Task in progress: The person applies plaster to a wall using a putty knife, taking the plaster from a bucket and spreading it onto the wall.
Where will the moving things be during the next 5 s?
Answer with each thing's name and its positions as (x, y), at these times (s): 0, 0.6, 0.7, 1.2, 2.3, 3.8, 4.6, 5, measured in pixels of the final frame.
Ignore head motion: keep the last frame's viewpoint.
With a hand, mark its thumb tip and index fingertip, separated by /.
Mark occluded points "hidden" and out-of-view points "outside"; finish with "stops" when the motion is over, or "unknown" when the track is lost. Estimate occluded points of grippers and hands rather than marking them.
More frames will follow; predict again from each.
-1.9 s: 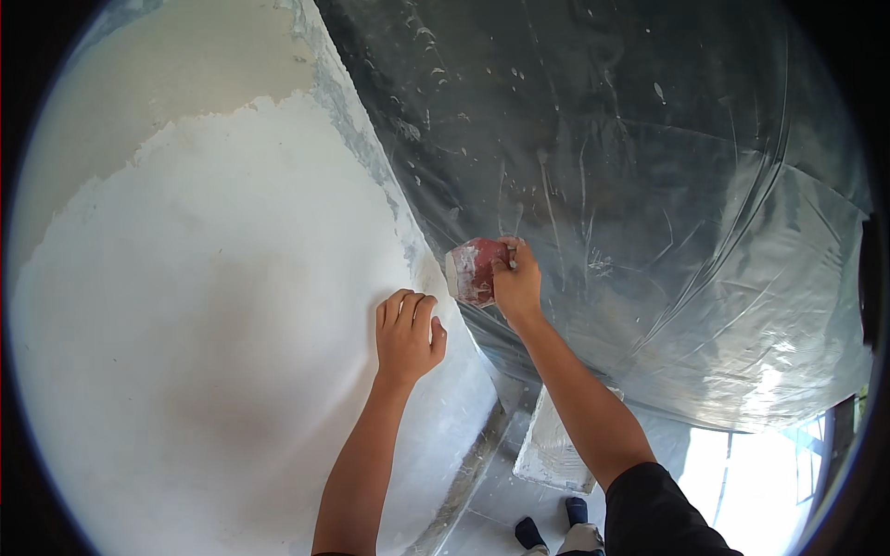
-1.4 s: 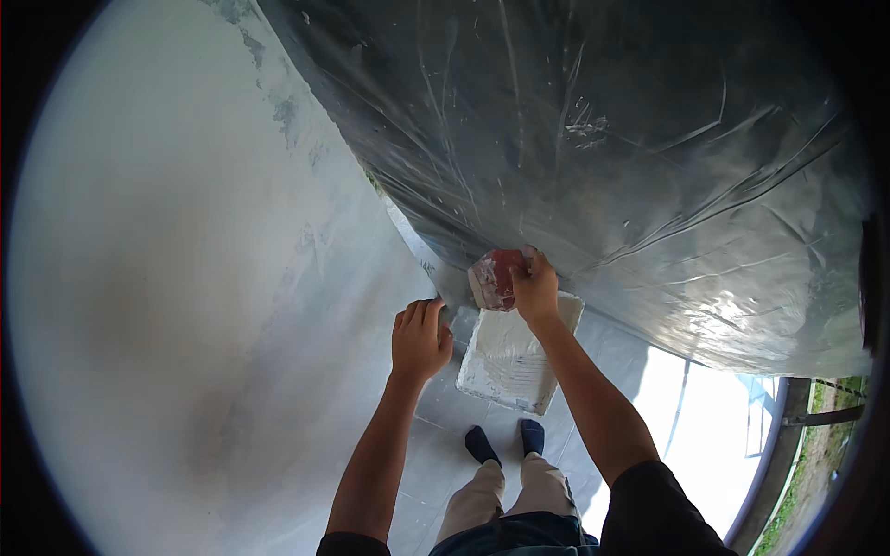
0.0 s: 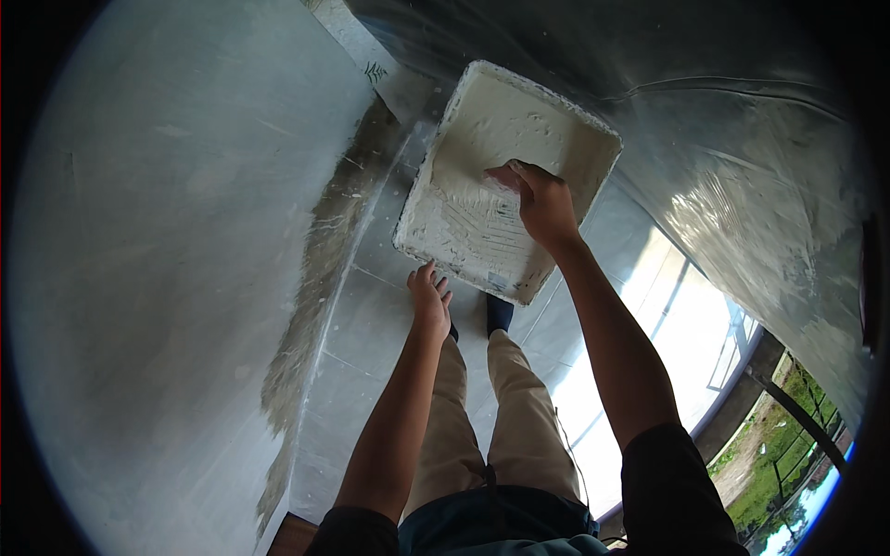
red plastic putty knife: (505, 177) (514, 181) (512, 181) (510, 175) (525, 198) hidden hidden hidden
left hand: (428, 261)/(419, 265) (440, 261)/(445, 263) (441, 261)/(447, 262) (446, 263)/(455, 259) (449, 264)/(459, 258) unknown

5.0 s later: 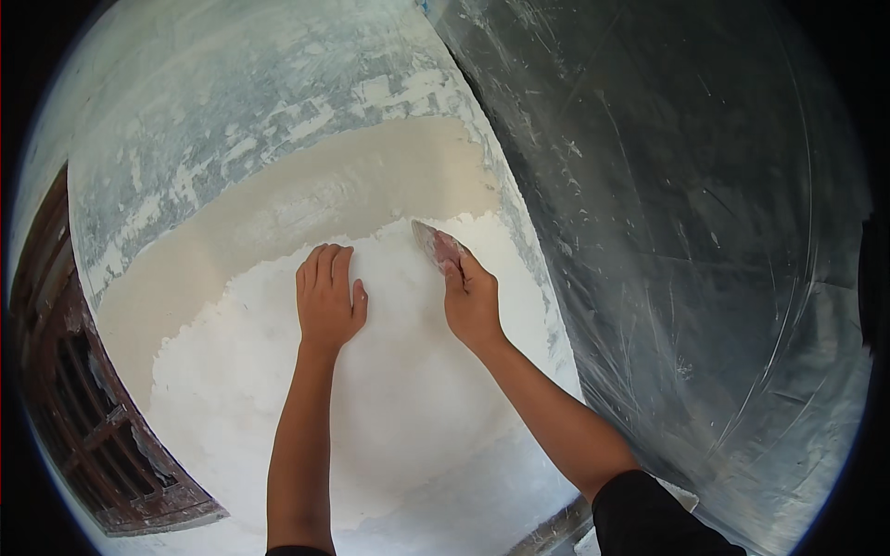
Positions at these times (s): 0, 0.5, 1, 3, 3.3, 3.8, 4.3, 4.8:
red plastic putty knife: (437, 245) (393, 246) (425, 235) (442, 212) (455, 224) (392, 211) (371, 200) (406, 213)
left hand: (355, 288)/(351, 253) (344, 286)/(329, 258) (345, 285)/(334, 255) (354, 285)/(344, 255) stops
right hand: (449, 267)/(444, 243) (389, 280)/(377, 248) (441, 240)/(447, 194) (460, 211)/(479, 176) (469, 224)/(479, 189) (416, 208)/(422, 170) (397, 193)/(401, 156) (428, 210)/(427, 172)

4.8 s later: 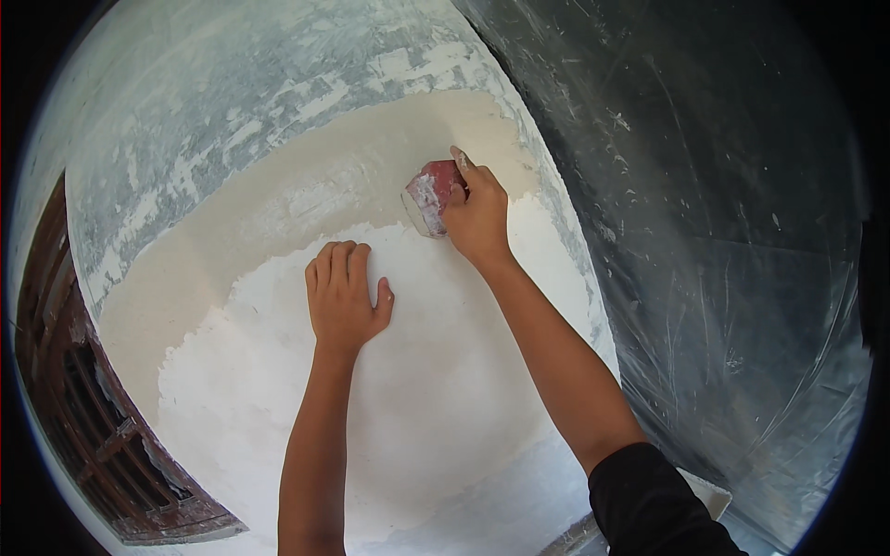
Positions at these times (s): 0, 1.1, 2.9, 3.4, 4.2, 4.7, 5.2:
red plastic putty knife: (434, 197) (450, 210) (462, 205) (444, 196) (486, 217) (562, 324) (658, 419)
left hand: (380, 282)/(365, 248) (386, 287)/(378, 252) (388, 287)/(379, 252) (388, 289)/(379, 254) (408, 298)/(410, 269) (507, 390)/(511, 366) (593, 464)/(598, 439)
right hand: (459, 193)/(456, 151) (480, 203)/(478, 163) (482, 197)/(487, 163) (470, 183)/(471, 148) (511, 212)/(506, 176) (585, 315)/(582, 289) (675, 413)/(675, 401)

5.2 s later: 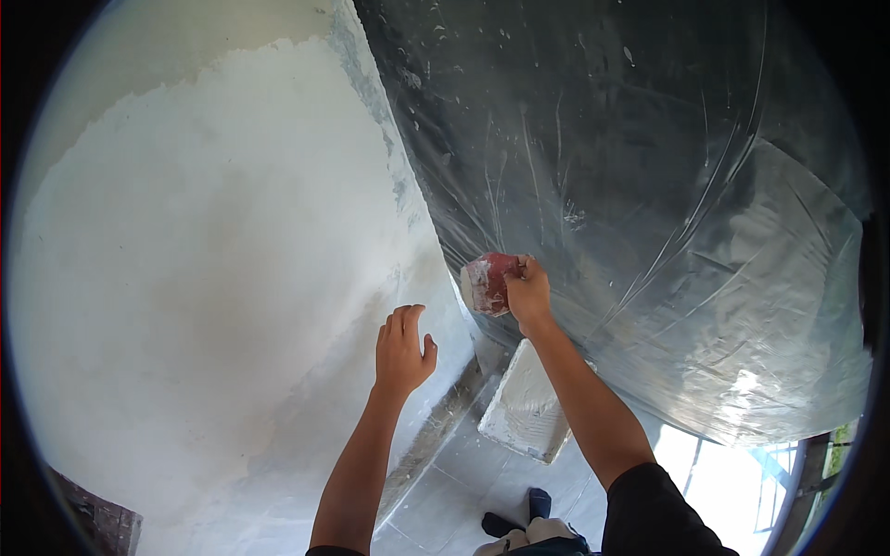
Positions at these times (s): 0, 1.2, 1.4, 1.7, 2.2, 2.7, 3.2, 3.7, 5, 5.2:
red plastic putty knife: (491, 284) (538, 441) (541, 439) (551, 407) (541, 396) (542, 409) (527, 396) (530, 415) (455, 301) (417, 262)
left hand: (424, 338)/(422, 308) (508, 462)/(506, 444) (511, 468)/(505, 457) (508, 458)/(503, 463) (509, 448)/(506, 454) (512, 447)/(510, 453) (509, 448)/(509, 454) (511, 447)/(509, 454) (399, 333)/(385, 312) (361, 309)/(346, 282)
right hand: (510, 276)/(507, 264) (548, 437)/(546, 433) (551, 436)/(550, 431) (556, 406)/(553, 399) (549, 393)/(542, 386) (548, 401)/(541, 393) (534, 392)/(526, 384) (537, 407)/(531, 399) (471, 299)/(462, 286) (434, 267)/(425, 250)

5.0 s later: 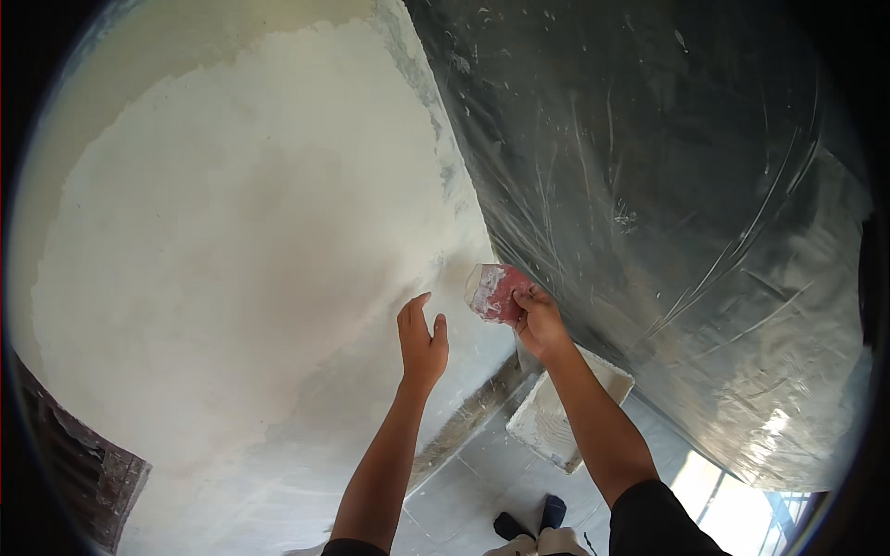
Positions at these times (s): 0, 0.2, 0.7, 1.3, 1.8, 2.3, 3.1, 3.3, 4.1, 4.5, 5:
red plastic putty knife: (498, 293) (461, 250) (385, 135) (281, 51) (262, 80) (289, 24) (259, 32) (280, 16) (322, 15) (261, 51) (301, 45)
left hand: (437, 320)/(425, 297) (398, 292)/(386, 264) (308, 208)/(299, 174) (215, 121)/(205, 88) (219, 119)/(202, 90) (223, 104)/(213, 75) (235, 106)/(219, 74) stops
right hand: (514, 293)/(507, 279) (477, 257)/(470, 239) (405, 139)/(393, 119) (302, 81)/(286, 43) (257, 122)/(243, 87) (320, 18)/outside (294, 13)/outside (307, 7)/outside (340, 11)/outside (289, 42)/outside (325, 41)/outside

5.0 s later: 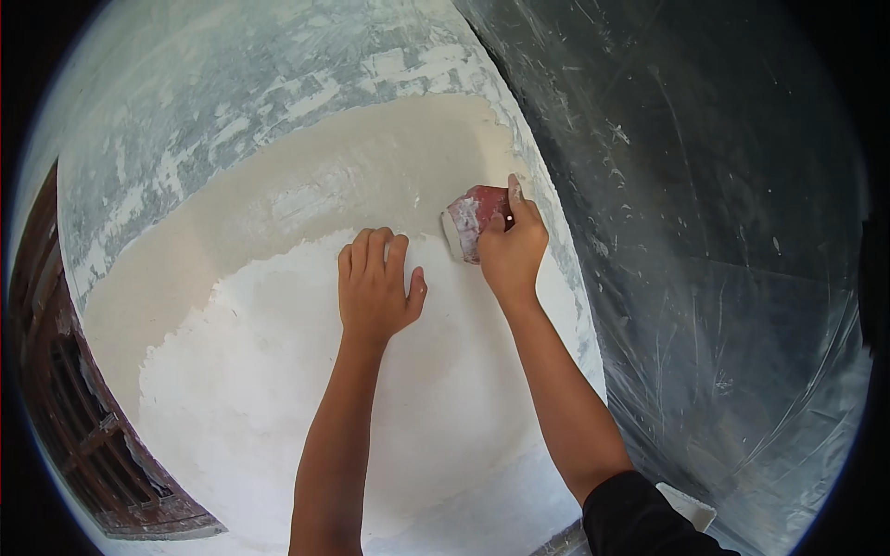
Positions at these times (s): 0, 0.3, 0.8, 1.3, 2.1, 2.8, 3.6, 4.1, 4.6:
red plastic putty knife: (474, 222) (472, 227) (500, 214) (437, 200) (484, 205) (493, 196) (456, 223) (485, 248) (539, 327)
right hand: (497, 224)/(511, 180) (499, 227)/(507, 185) (520, 215)/(542, 187) (464, 198)/(471, 157) (506, 200)/(519, 164) (511, 198)/(532, 164) (491, 219)/(500, 177) (508, 243)/(514, 208) (561, 321)/(562, 291)

